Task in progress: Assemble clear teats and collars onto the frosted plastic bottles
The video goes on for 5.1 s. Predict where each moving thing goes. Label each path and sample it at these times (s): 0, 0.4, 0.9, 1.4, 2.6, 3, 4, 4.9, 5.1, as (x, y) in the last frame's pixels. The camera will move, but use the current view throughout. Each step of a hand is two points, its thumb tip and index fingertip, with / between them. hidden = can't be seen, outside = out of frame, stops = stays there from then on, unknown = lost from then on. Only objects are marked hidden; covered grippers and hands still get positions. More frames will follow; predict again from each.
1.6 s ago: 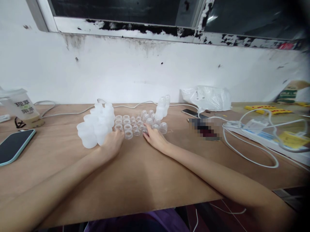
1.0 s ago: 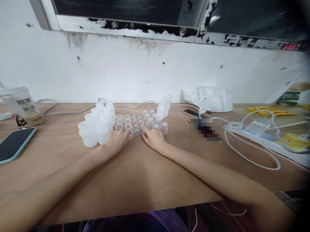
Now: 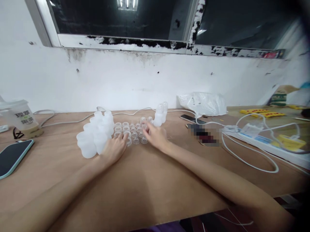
frosted plastic bottle: (158, 120) (158, 119) (124, 156) (130, 149) (134, 154) (134, 153) (132, 158) (80, 156) (81, 155)
clear domed bottle cap: (160, 108) (160, 107) (148, 151) (168, 134) (166, 142) stops
clear screw collar: (159, 113) (153, 122) (145, 133) (137, 145) (139, 151) (139, 151) (140, 153) (137, 155) (137, 155)
clear silicone teat: hidden hidden hidden (142, 143) hidden hidden (142, 152) (137, 153) (137, 152)
left hand: (126, 143)/(126, 138) (129, 143)/(130, 136) (144, 156)/(141, 147) (143, 153)/(137, 143) (139, 159)/(140, 144) (141, 160)/(143, 137) (142, 170)/(139, 138) (90, 151)/(80, 144) (91, 150)/(82, 143)
right hand: (144, 127)/(143, 121) (157, 108)/(160, 103) (144, 154)/(142, 146) (161, 142)/(160, 135) (140, 149)/(140, 145) (138, 152)/(135, 150) (146, 155)/(139, 154) (136, 155)/(135, 153) (137, 155)/(135, 154)

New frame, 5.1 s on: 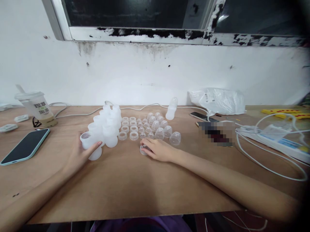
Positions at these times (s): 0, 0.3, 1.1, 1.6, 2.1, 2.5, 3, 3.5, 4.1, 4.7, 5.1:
frosted plastic bottle: (170, 113) (170, 113) (170, 113) (170, 113) (170, 113) (170, 113) (177, 105) (135, 154) (142, 147) (142, 144) (140, 142)
clear domed bottle cap: (173, 102) (173, 102) (173, 102) (173, 102) (173, 102) (173, 102) (184, 95) (160, 148) (165, 142) (162, 142) (169, 144)
clear screw collar: (144, 150) (144, 150) (144, 149) (143, 146) (138, 143) (136, 143) (137, 143) (134, 142) stops
clear screw collar: (172, 106) (172, 106) (172, 106) (172, 106) (172, 106) hidden hidden hidden (147, 143) (146, 141) (144, 138)
clear silicone teat: (144, 147) (144, 147) (145, 146) (144, 143) stops
left hand: (101, 141)/(92, 135) (102, 140)/(93, 133) (99, 139)/(83, 126) (146, 150)/(144, 142) (139, 146)/(139, 138) (138, 145)/(138, 138) (141, 144)/(140, 131) (154, 157)/(153, 147) (152, 151)/(147, 136) (152, 147)/(147, 134) (151, 145)/(146, 134)
right hand: (144, 150)/(142, 148) (143, 149)/(142, 148) (142, 148)/(142, 146) (145, 142)/(143, 142) (145, 142)/(145, 136) (159, 116)/(160, 108) (175, 99)/(182, 93) (151, 152)/(157, 145) (162, 147)/(162, 140) (162, 148)/(161, 138) (168, 147)/(163, 138)

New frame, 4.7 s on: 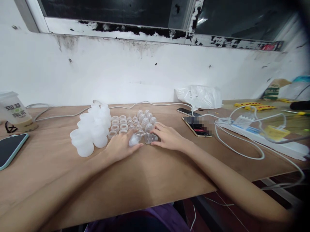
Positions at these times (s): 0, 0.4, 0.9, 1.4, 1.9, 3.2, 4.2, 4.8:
frosted plastic bottle: (131, 141) (129, 139) (133, 143) (130, 143) (124, 146) (98, 142) (97, 139) (97, 139)
clear screw collar: (137, 139) (135, 136) (139, 139) (136, 139) (136, 138) (116, 169) (126, 149) (128, 142)
clear silicone teat: (141, 137) (139, 133) (143, 136) hidden hidden (116, 167) (126, 147) (133, 137)
left hand: (142, 144)/(137, 132) (141, 141)/(136, 131) (142, 150)/(139, 132) (139, 148)/(138, 126) (139, 149)/(135, 122) (106, 148)/(108, 135) (115, 155)/(119, 141) (130, 145)/(132, 138)
right hand: (152, 143)/(150, 134) (157, 142)/(153, 134) (142, 141)/(141, 131) (131, 142)/(131, 138) (138, 135)/(136, 130) (113, 180)/(105, 165) (119, 156)/(122, 144) (137, 139)/(136, 138)

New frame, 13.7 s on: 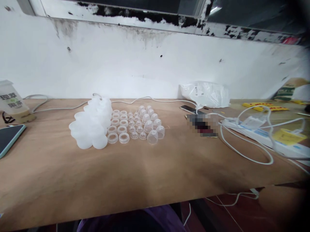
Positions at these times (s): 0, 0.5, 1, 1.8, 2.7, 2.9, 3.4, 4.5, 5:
clear screw collar: (124, 138) (124, 138) (124, 138) (124, 138) (124, 138) (124, 138) (124, 144) (127, 133) (126, 132)
clear silicone teat: (135, 135) (135, 135) (135, 135) (135, 135) (135, 135) (135, 135) (131, 143) (141, 130) (140, 129)

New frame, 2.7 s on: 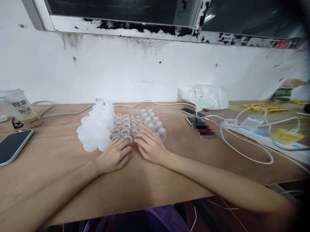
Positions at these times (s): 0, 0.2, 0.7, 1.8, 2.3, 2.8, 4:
clear screw collar: (128, 140) (128, 140) (127, 146) (131, 135) (130, 134) (131, 135) (135, 139)
clear silicone teat: (137, 137) (137, 137) (135, 145) (143, 133) (142, 131) (143, 132) (137, 139)
left hand: (129, 154)/(133, 153) (128, 152)/(134, 143) (130, 149)/(129, 138) (133, 140)/(130, 130) (133, 140)/(129, 129) (134, 141)/(131, 129) (137, 146)/(136, 136)
right hand: (140, 145)/(135, 143) (141, 135)/(136, 129) (139, 143)/(136, 143) (146, 131)/(145, 129) (143, 134)/(144, 125) (144, 135)/(146, 128) (139, 139)/(135, 134)

